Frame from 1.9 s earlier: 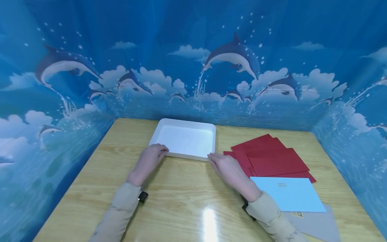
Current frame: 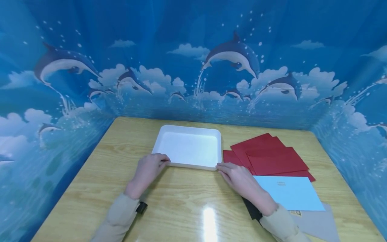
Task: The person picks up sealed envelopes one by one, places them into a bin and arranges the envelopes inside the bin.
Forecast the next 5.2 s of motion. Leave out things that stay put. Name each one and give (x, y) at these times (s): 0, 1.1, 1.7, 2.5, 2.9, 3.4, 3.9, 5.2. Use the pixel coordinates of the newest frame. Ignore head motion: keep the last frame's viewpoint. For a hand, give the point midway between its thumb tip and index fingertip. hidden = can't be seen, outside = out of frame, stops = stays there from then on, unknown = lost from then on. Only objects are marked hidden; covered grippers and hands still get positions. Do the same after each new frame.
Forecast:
white plastic tray: (188, 147) (191, 155) stops
light blue envelope: (287, 193) (287, 193) (287, 193) (287, 193) (287, 193) (287, 193) (286, 193) (275, 170)
left hand: (169, 163) (170, 173) (167, 171) stops
right hand: (218, 171) (222, 182) (222, 182) (221, 182) (225, 177) (269, 172) (274, 185) (263, 157)

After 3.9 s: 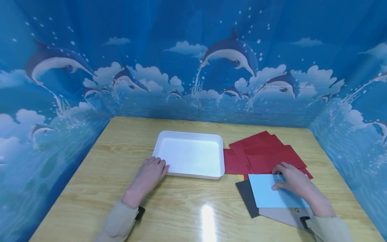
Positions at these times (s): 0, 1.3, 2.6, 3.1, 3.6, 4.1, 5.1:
light blue envelope: (284, 191) (274, 169) (196, 143) (194, 155) (192, 160) (192, 164) (192, 165)
right hand: (272, 183) (261, 156) (200, 130) (194, 144) (196, 149) (197, 154) (253, 140)

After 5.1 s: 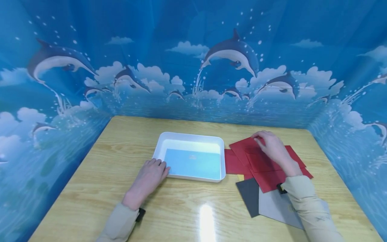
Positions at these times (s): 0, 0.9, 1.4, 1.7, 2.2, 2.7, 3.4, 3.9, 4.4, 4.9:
red envelope: (275, 159) (274, 160) (274, 163) (274, 164) (275, 162) (275, 160) (267, 144) (233, 136) (201, 145) (195, 150)
right hand: (253, 140) (268, 152) (270, 157) (271, 155) (270, 149) (268, 146) (262, 129) (229, 123) (201, 133) (194, 138)

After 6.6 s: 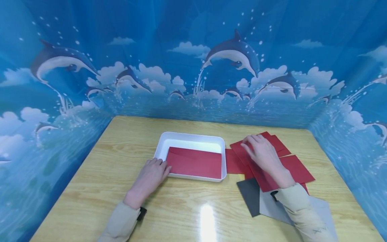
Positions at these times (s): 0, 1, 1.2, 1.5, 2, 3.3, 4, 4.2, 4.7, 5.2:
red envelope: (281, 173) (281, 172) (280, 172) (281, 174) (278, 173) (267, 151) (233, 142) (218, 139) (197, 144) (194, 159)
right hand: (243, 146) (273, 165) (274, 166) (275, 168) (274, 160) (264, 138) (230, 129) (217, 128) (199, 135) (196, 149)

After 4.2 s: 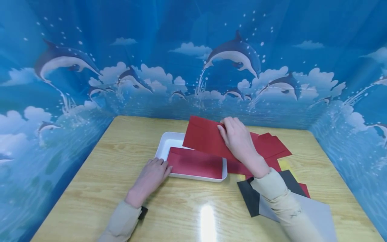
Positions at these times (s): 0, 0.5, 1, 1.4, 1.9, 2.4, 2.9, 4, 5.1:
red envelope: (220, 139) (198, 144) (195, 159) (195, 162) stops
gray envelope with gold seal: (296, 212) (296, 212) (296, 212) (296, 212) (296, 212) (296, 212) (296, 212) (295, 211) (297, 198)
right hand: (218, 128) (200, 135) (197, 149) (198, 153) (213, 153) (243, 152) (280, 171) (287, 199) (290, 179)

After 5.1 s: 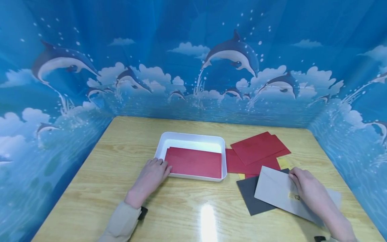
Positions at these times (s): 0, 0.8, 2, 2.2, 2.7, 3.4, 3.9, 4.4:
gray envelope with gold seal: (296, 196) (293, 183) (220, 142) (210, 142) (197, 148) (195, 159) (195, 160) (193, 163)
right hand: (289, 178) (283, 163) (221, 130) (211, 130) (200, 138) (197, 146) (198, 148) (199, 153)

